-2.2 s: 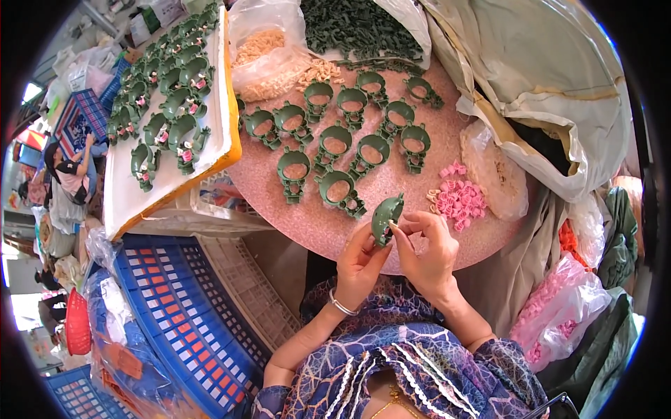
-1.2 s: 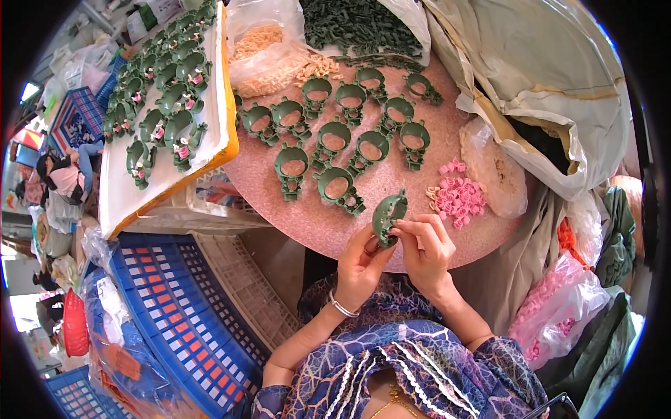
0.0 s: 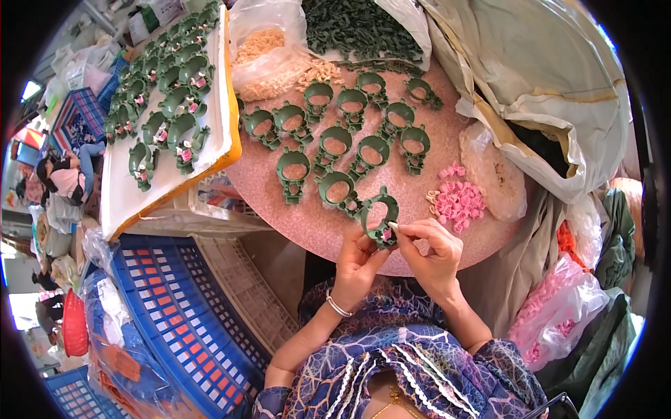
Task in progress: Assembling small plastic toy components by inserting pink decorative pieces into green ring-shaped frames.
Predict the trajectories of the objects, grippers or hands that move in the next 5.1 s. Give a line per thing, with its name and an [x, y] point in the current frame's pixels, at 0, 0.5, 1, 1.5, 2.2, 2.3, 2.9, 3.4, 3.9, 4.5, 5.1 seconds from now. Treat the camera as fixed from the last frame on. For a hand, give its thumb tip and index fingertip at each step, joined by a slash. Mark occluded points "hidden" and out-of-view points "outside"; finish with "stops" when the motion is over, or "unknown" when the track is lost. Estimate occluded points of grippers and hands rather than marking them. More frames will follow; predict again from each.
green ring-shaped toy frame: [380, 218] [376, 218] [367, 213] [369, 217] [376, 224] [376, 224] [358, 210] [332, 201] [352, 204] [359, 211] [369, 225]
left hand: [385, 253]/[375, 224] [379, 248]/[371, 221] [372, 249]/[362, 217] [376, 249]/[365, 222] [375, 255]/[370, 230] [377, 256]/[371, 230] [362, 244]/[353, 212] [336, 236]/[325, 205] [356, 240]/[345, 204] [361, 247]/[350, 209] [366, 258]/[370, 221]
right hand: [400, 235]/[401, 228] [390, 231]/[389, 221] [387, 227]/[394, 219] [390, 231]/[398, 225] [389, 233]/[392, 229] [386, 232]/[393, 227] [350, 75]/[346, 71] [336, 104]/[329, 103] [375, 232]/[361, 222] [373, 239]/[361, 224] [379, 255]/[370, 242]

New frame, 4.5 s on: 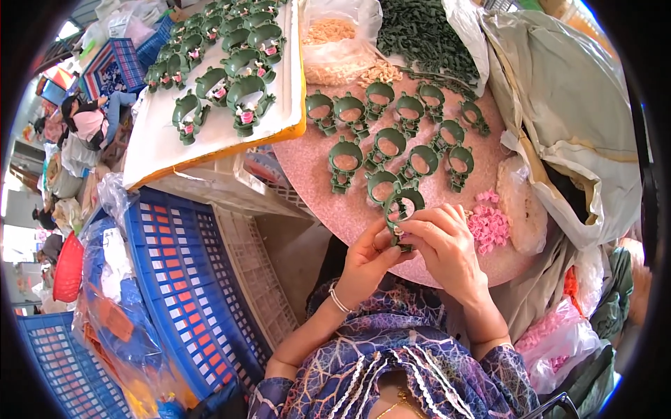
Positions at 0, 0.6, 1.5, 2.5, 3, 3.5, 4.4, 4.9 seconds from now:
green ring-shaped toy frame: [404, 214] [410, 229] [411, 221] [378, 250] [386, 239] [391, 237] [398, 234] [398, 235]
left hand: [396, 248]/[393, 210] [399, 260]/[408, 226] [407, 261]/[400, 238] [356, 263]/[363, 262] [386, 262]/[373, 239] [390, 254]/[380, 238] [397, 251]/[388, 234] [396, 253]/[388, 235]
right hand: [413, 243]/[406, 226] [417, 259]/[412, 245] [413, 240]/[425, 195] [377, 271]/[380, 244] [385, 257]/[384, 229] [501, 199]/[501, 190] [404, 87]/[397, 79] [430, 79]/[425, 71]

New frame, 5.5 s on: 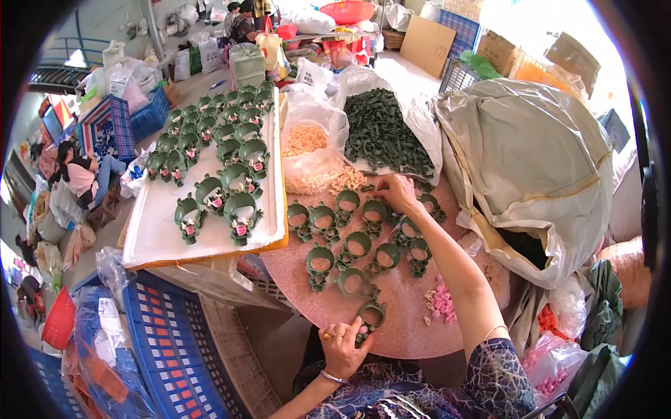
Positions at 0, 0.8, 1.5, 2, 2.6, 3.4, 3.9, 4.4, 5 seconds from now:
right hand: [372, 199]/[380, 190] [391, 306]/[393, 304] [385, 336]/[387, 327] [382, 337]/[392, 323] [384, 337]/[383, 324] [381, 216]/[375, 213] [381, 324]/[378, 320] [378, 321]/[376, 317] [382, 324]/[382, 317]

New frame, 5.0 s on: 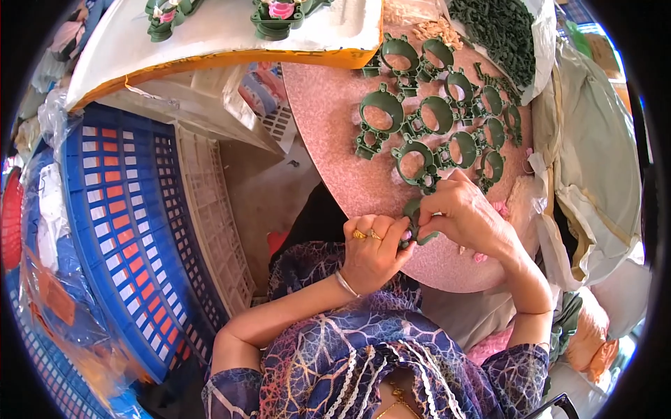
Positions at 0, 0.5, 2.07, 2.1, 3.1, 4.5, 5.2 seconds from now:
green ring-shaped toy frame: [416, 222] [416, 215] outside outside outside hidden hidden
left hand: [407, 243]/[406, 219] [408, 244]/[406, 219] [119, 7]/outside unknown
right hand: [424, 234]/[429, 225] [424, 230]/[428, 222] [440, 235]/[441, 233] [440, 235]/[441, 233] [436, 232]/[439, 232] [486, 234]/[490, 228] [443, 216]/[448, 212]

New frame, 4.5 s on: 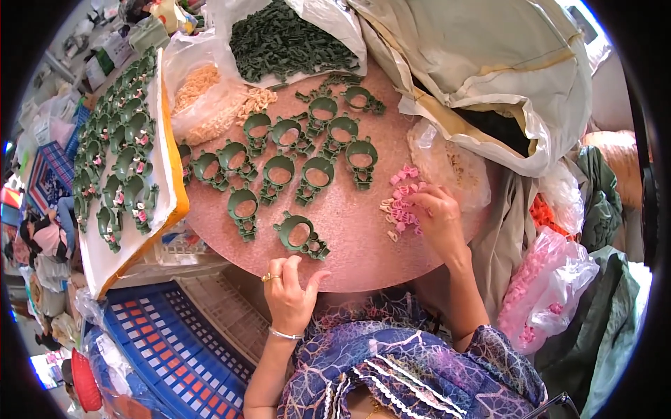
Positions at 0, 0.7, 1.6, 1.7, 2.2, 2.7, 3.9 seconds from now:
small pink decorative piece: hidden [324, 251] [306, 237] [308, 240] [313, 245] [314, 252] [305, 250]
left hand: [325, 273]/[302, 257] [331, 251]/[297, 248] [318, 249]/[295, 240] [314, 251]/[295, 244] [321, 256]/[303, 256] [325, 266]/[301, 266] [317, 260]/[292, 249]
right hand: [414, 204]/[413, 196] [355, 226]/[354, 220] [322, 239]/[315, 226] [316, 245]/[313, 232] [322, 248]/[321, 208] [316, 256]/[339, 185] [376, 215]/[371, 203]

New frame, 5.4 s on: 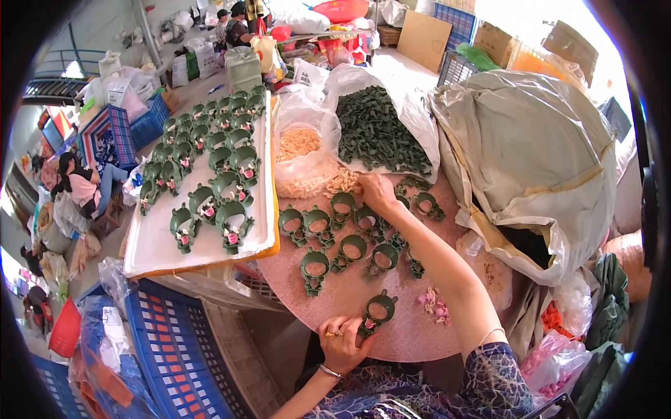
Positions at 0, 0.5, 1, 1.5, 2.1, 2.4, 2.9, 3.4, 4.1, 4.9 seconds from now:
small pink decorative piece: [369, 324] [369, 327] [359, 320] [368, 327] [374, 331] [376, 333] [378, 337] [372, 334] [364, 328] [372, 330]
left hand: [377, 333]/[360, 319] [376, 337]/[362, 320] [364, 328]/[347, 316] [371, 337]/[359, 322] [375, 341]/[363, 324] [376, 344]/[366, 326] [378, 346]/[371, 330] [376, 344]/[359, 330] [367, 340]/[351, 324] [373, 339]/[364, 328]
right hand: [360, 193]/[358, 186] [383, 206]/[383, 207] [402, 282]/[398, 277] [403, 303]/[398, 299] [394, 332]/[384, 322] [390, 335]/[383, 324] [386, 338]/[377, 324] [380, 331]/[377, 318] [430, 316]/[427, 304] [384, 335]/[384, 328]

